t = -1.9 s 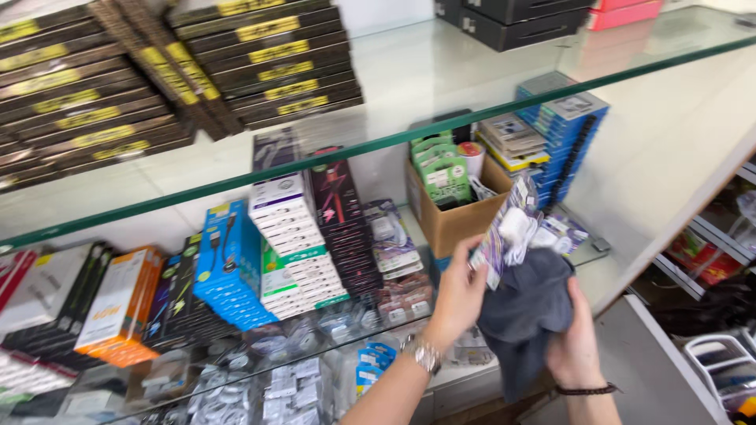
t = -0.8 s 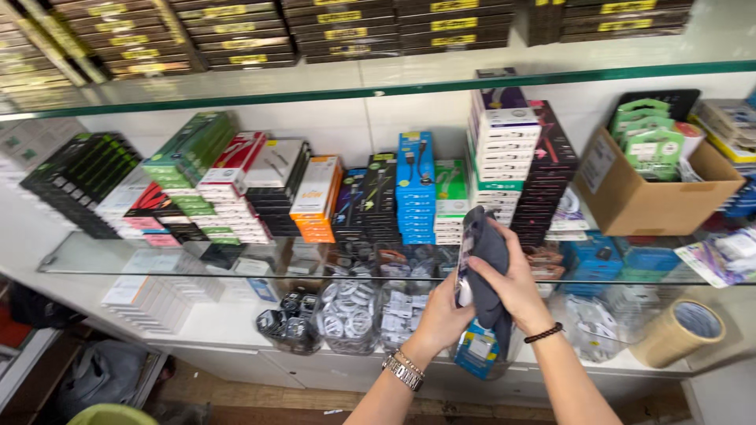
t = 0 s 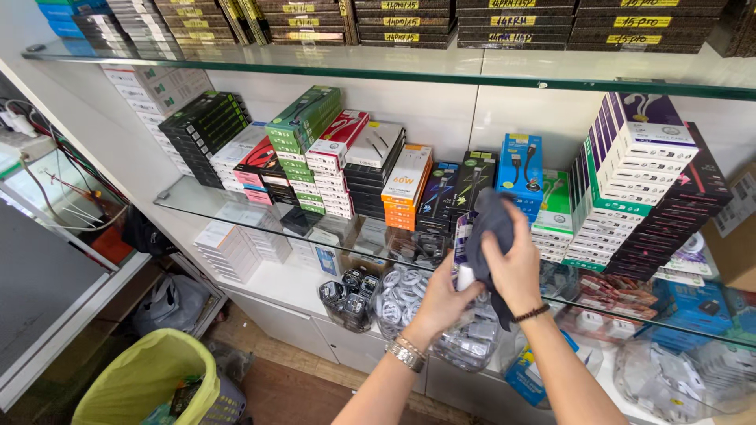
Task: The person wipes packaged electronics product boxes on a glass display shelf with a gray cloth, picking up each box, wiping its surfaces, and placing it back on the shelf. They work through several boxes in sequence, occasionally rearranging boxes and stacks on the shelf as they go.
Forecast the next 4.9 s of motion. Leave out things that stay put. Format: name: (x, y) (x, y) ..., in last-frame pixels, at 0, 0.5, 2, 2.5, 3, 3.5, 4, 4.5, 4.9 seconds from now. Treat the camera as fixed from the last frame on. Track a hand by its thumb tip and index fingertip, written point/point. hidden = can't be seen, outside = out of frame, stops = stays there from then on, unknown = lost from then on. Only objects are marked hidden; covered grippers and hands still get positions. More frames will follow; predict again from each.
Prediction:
gray cloth: (490, 242) (477, 252) (378, 249) (375, 222) (416, 164) (461, 203) stops
purple charger blister pack: (464, 254) (442, 246) (345, 242) (350, 221) (379, 262) (379, 253) (679, 301) (695, 237) (707, 245)
left hand: (485, 287)/(478, 250) (453, 258)/(430, 231) (336, 225)/(348, 217) (352, 224)/(368, 209) (344, 244)/(369, 230) (379, 243)/(364, 228) (573, 293)/(575, 284) (676, 325)/(675, 316) outside
right hand: (492, 236)/(511, 203) (484, 217)/(468, 210) (379, 271)/(373, 230) (374, 236)/(372, 202) (410, 169)/(419, 138) (404, 243)/(403, 220) (670, 330)/(696, 301) (678, 226)/(710, 197) outside

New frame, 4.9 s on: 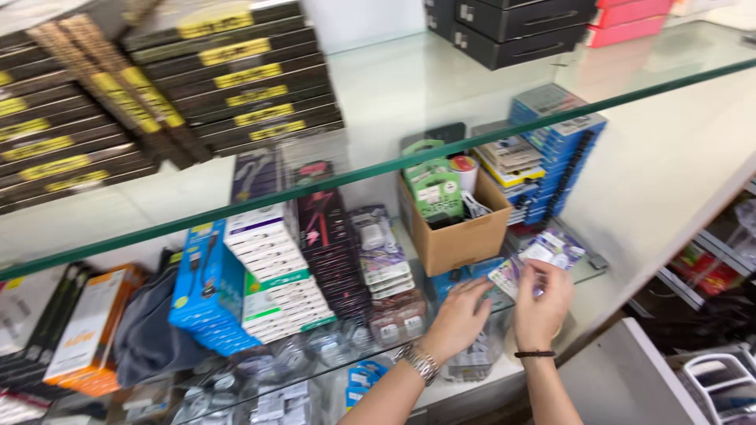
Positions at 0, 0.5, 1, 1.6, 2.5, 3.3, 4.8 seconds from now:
gray cloth: (148, 336) (148, 336) (148, 336) (87, 322) (146, 351) (241, 417) (542, 246)
purple charger blister pack: (540, 259) (540, 288) (317, 305) outside (152, 413) (181, 360) (436, 273)
left hand: (494, 299)/(495, 281) (498, 283)/(490, 267) (294, 346)/(301, 329) outside/(54, 393) (161, 408)/(162, 399) (159, 364)/(165, 353) (446, 272)/(404, 238)
right hand: (527, 265)/(532, 261) (547, 311)/(558, 301) (343, 349)/(342, 325) (100, 348)/(103, 318) (134, 338)/(153, 303) (229, 378)/(225, 368) (504, 254)/(534, 228)

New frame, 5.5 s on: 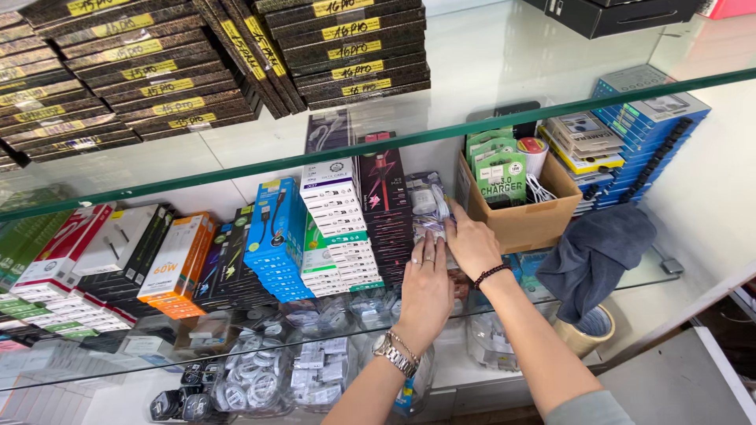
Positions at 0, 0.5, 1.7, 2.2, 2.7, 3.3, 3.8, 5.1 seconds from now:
gray cloth: (594, 254) (594, 253) (488, 307) (525, 258) (506, 282) stops
stack of white and blue lens protector boxes: (591, 179) (591, 179) (591, 179) (591, 179) (591, 179) (585, 177) (585, 176) (627, 254)
beige camera lens protector box: (582, 132) (582, 132) (582, 132) (582, 132) (582, 132) (582, 132) (582, 134) (652, 209)
yellow and white lens protector box: (591, 161) (591, 161) (591, 161) (591, 161) (591, 161) (591, 161) (591, 161) (659, 249)
left hand: (447, 278)/(438, 238) (464, 287)/(463, 261) (384, 308)/(382, 299) (503, 272)/(502, 260) (589, 269)/(589, 256) (565, 269)/(562, 254) (550, 267)/(545, 255) (607, 184)/(640, 201)
right hand: (447, 219)/(451, 198) (552, 248)/(577, 231) (473, 320)/(488, 293) (501, 304)/(512, 271) (617, 196)/(598, 192) (610, 159)/(584, 170) (601, 158)/(569, 162) (731, 219)/(668, 223)

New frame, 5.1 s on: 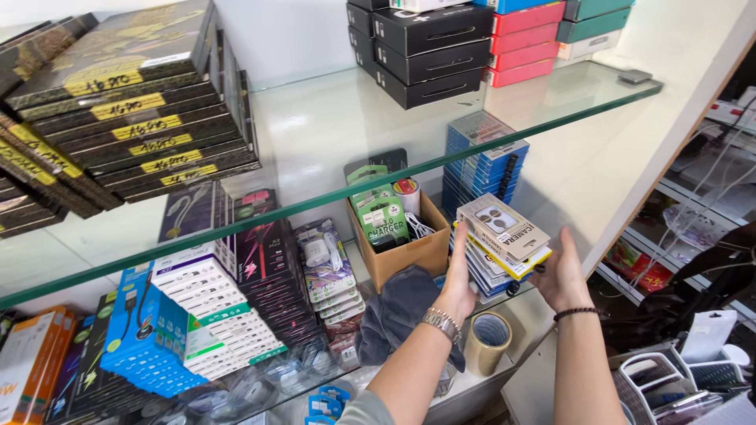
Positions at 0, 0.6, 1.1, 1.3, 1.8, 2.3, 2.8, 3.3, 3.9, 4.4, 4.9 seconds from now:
stack of white and blue lens protector boxes: (496, 267) (497, 324) (257, 402) outside outside outside outside stops
beige camera lens protector box: (503, 227) (494, 269) (224, 355) (73, 401) outside (17, 380) (231, 411) (290, 424) (236, 387) (295, 350) (296, 354)
yellow and white lens protector box: (515, 260) (504, 324) (256, 402) outside outside outside (194, 409) hidden hidden (325, 366) (326, 360)
left hand: (461, 214)/(494, 222) (453, 277)/(469, 268) (154, 415)/(195, 399) outside outside outside (228, 389)/(231, 348) outside/(291, 374) (230, 390)/(227, 366) (301, 388)/(295, 361) (304, 387)/(286, 343)
right hand: (559, 226)/(524, 233) (535, 288)/(511, 278) (278, 340)/(262, 338) (128, 364)/(113, 377) outside outside/(43, 348) (228, 392)/(230, 378) (323, 317)/(327, 314) (267, 371)/(265, 350) (313, 333)/(330, 313) (414, 326)/(430, 304)

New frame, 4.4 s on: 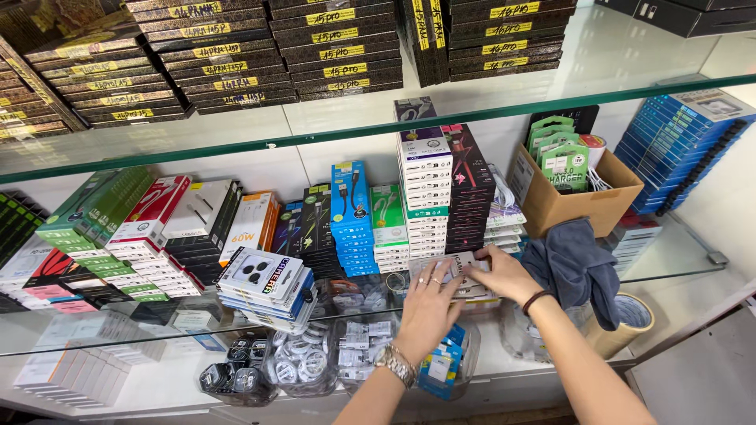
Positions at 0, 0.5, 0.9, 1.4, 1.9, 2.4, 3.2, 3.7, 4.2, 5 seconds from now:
gray cloth: (573, 266) (562, 274) (473, 325) (565, 341) (576, 323) (551, 273) (555, 299) (573, 335) (548, 320) (507, 289)
beige camera lens protector box: (449, 275) (453, 277) (464, 284) (460, 288) (446, 288) (446, 288) (446, 288) (446, 288) (466, 282) (464, 292)
yellow and white lens protector box: (478, 295) (482, 290) (503, 297) (531, 307) (531, 303) (514, 308) (544, 300) (573, 270) (552, 272) (552, 272)
left hand: (459, 305)/(459, 281) (456, 307)/(447, 266) (444, 298)/(448, 262) (467, 313)/(448, 261) (508, 281)/(520, 272) (504, 302)/(512, 287) (524, 314)/(527, 298) (543, 263)/(545, 239) (482, 304)/(467, 275) (464, 316)/(467, 273)
right hand: (463, 266)/(476, 255) (565, 285)/(587, 268) (504, 298)/(488, 290) (585, 318)/(583, 308) (589, 292)/(582, 282) (546, 262)/(570, 241) (573, 277)/(561, 268) (592, 304)/(586, 300) (574, 297)/(558, 289) (502, 274)/(519, 259)

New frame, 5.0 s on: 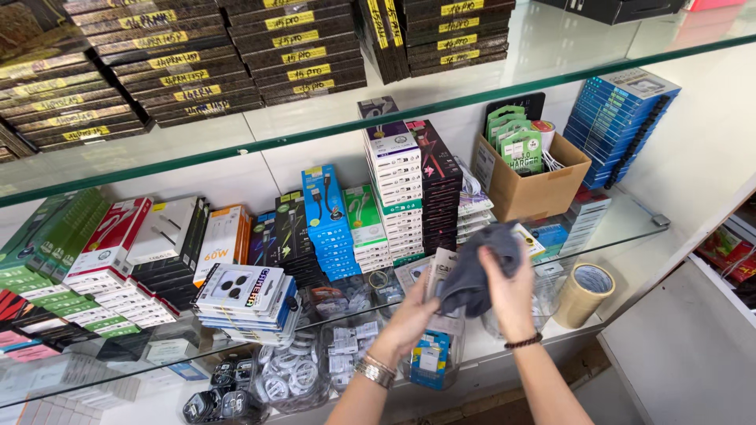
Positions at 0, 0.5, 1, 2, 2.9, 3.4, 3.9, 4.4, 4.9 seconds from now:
gray cloth: (481, 269) (418, 279) (448, 272) (599, 208) (507, 280) (471, 290) (469, 299) (522, 279) (619, 204)
beige camera lens protector box: (442, 277) (432, 291) (422, 304) (511, 246) (511, 242) (511, 242) (511, 242) (511, 242) hidden
beige camera lens protector box: (412, 275) (412, 275) (412, 275) (412, 275) (436, 276) (442, 281) (448, 273) (486, 280) (509, 245)
left hand: (445, 301)/(442, 260) (390, 266)/(426, 256) (410, 283)/(418, 298) (524, 265)/(519, 242) (445, 292)/(428, 255) (454, 305)/(432, 259) (440, 277)/(450, 279) (477, 267)/(482, 262) (514, 233)/(507, 217)
right hand: (475, 256)/(489, 240) (416, 307)/(417, 265) (445, 289)/(441, 270) (584, 211)/(616, 186) (505, 281)/(514, 267) (463, 293)/(472, 270) (471, 290)/(491, 264) (521, 290)/(537, 254) (589, 218)/(639, 182)

